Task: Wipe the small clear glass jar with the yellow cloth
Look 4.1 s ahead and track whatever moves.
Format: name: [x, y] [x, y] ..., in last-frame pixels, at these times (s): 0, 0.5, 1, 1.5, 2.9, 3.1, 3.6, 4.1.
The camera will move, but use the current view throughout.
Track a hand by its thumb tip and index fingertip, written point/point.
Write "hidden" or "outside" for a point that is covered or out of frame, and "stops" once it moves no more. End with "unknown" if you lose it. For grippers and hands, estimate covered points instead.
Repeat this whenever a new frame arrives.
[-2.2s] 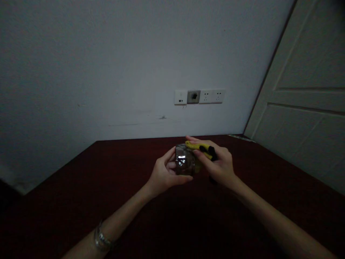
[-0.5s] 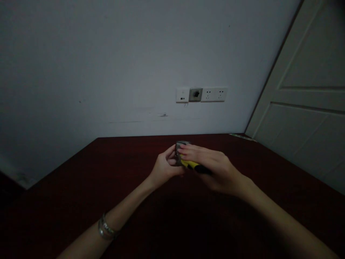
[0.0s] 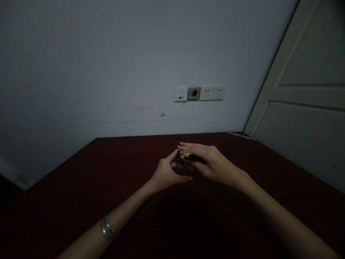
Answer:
small clear glass jar: [182, 165] [182, 164] [182, 165] [176, 163] [184, 161] [181, 161] [184, 157] [175, 149]
yellow cloth with black trim: [191, 157] [189, 156] [189, 157] [185, 162] [193, 150] [187, 157] [194, 146] [189, 156]
left hand: [193, 180]/[185, 151] [193, 178]/[184, 149] [195, 180]/[185, 150] [192, 174]/[183, 147] [195, 178]/[184, 148] [192, 170]/[186, 150] [193, 172]/[186, 151] [186, 162]/[181, 143]
right hand: [192, 161]/[178, 155] [191, 158]/[177, 149] [194, 161]/[176, 154] [191, 164]/[174, 158] [189, 154]/[181, 146] [188, 162]/[175, 150] [192, 151]/[181, 140] [189, 161]/[177, 150]

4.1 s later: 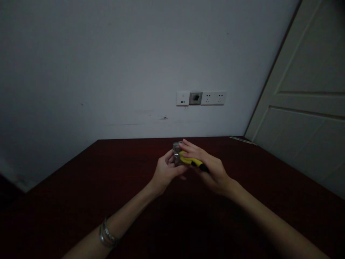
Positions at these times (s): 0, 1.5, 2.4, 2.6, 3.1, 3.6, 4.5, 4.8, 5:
small clear glass jar: [178, 154] [185, 161] [185, 165] [181, 164] [183, 166] [185, 166] [187, 166] [185, 157] [182, 155]
yellow cloth with black trim: [192, 162] [197, 153] [193, 161] [190, 165] [191, 161] [193, 159] [200, 153] [200, 158] [195, 154]
left hand: [189, 167]/[183, 148] [193, 173]/[185, 153] [193, 175]/[185, 154] [191, 172]/[184, 152] [194, 177]/[185, 152] [196, 176]/[187, 153] [198, 182]/[188, 155] [192, 169]/[186, 155] [189, 164]/[187, 156]
right hand: [192, 167]/[181, 156] [192, 155]/[184, 148] [192, 165]/[180, 155] [192, 168]/[177, 159] [192, 165]/[178, 155] [193, 162]/[180, 154] [195, 157]/[185, 149] [196, 154]/[186, 143] [189, 167]/[186, 139]

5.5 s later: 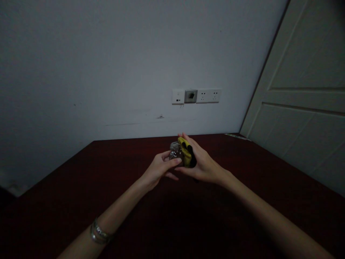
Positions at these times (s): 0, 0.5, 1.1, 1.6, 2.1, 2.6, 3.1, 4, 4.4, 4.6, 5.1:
small clear glass jar: [175, 153] [177, 159] [182, 160] [182, 162] [179, 162] [182, 162] [183, 163] [188, 169] [177, 169] [186, 169] [175, 167]
yellow cloth with black trim: [187, 153] [189, 154] [192, 153] [194, 152] [187, 156] [190, 153] [192, 152] [193, 149] [187, 167] [191, 151] [183, 163]
left hand: [182, 160]/[183, 155] [188, 176]/[179, 148] [191, 177]/[184, 153] [192, 179]/[183, 153] [191, 174]/[184, 155] [193, 176]/[185, 158] [195, 178]/[186, 156] [197, 191]/[191, 158] [193, 181]/[189, 163] [197, 189]/[190, 158] [190, 175]/[185, 162]
right hand: [179, 170]/[183, 133] [180, 166]/[181, 133] [186, 149]/[180, 139] [188, 149]/[180, 143] [183, 163]/[175, 151] [184, 157]/[177, 146] [188, 151]/[178, 148] [189, 147]/[180, 148] [182, 171]/[173, 165] [186, 152]/[178, 153] [178, 168]/[170, 162]

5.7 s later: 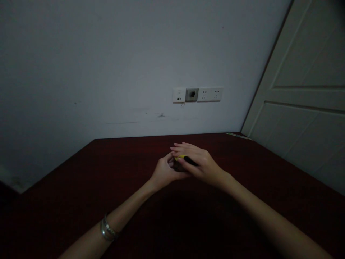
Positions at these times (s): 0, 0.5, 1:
left hand: [190, 175]/[184, 155] [187, 169]/[182, 154] [186, 168]/[182, 155]

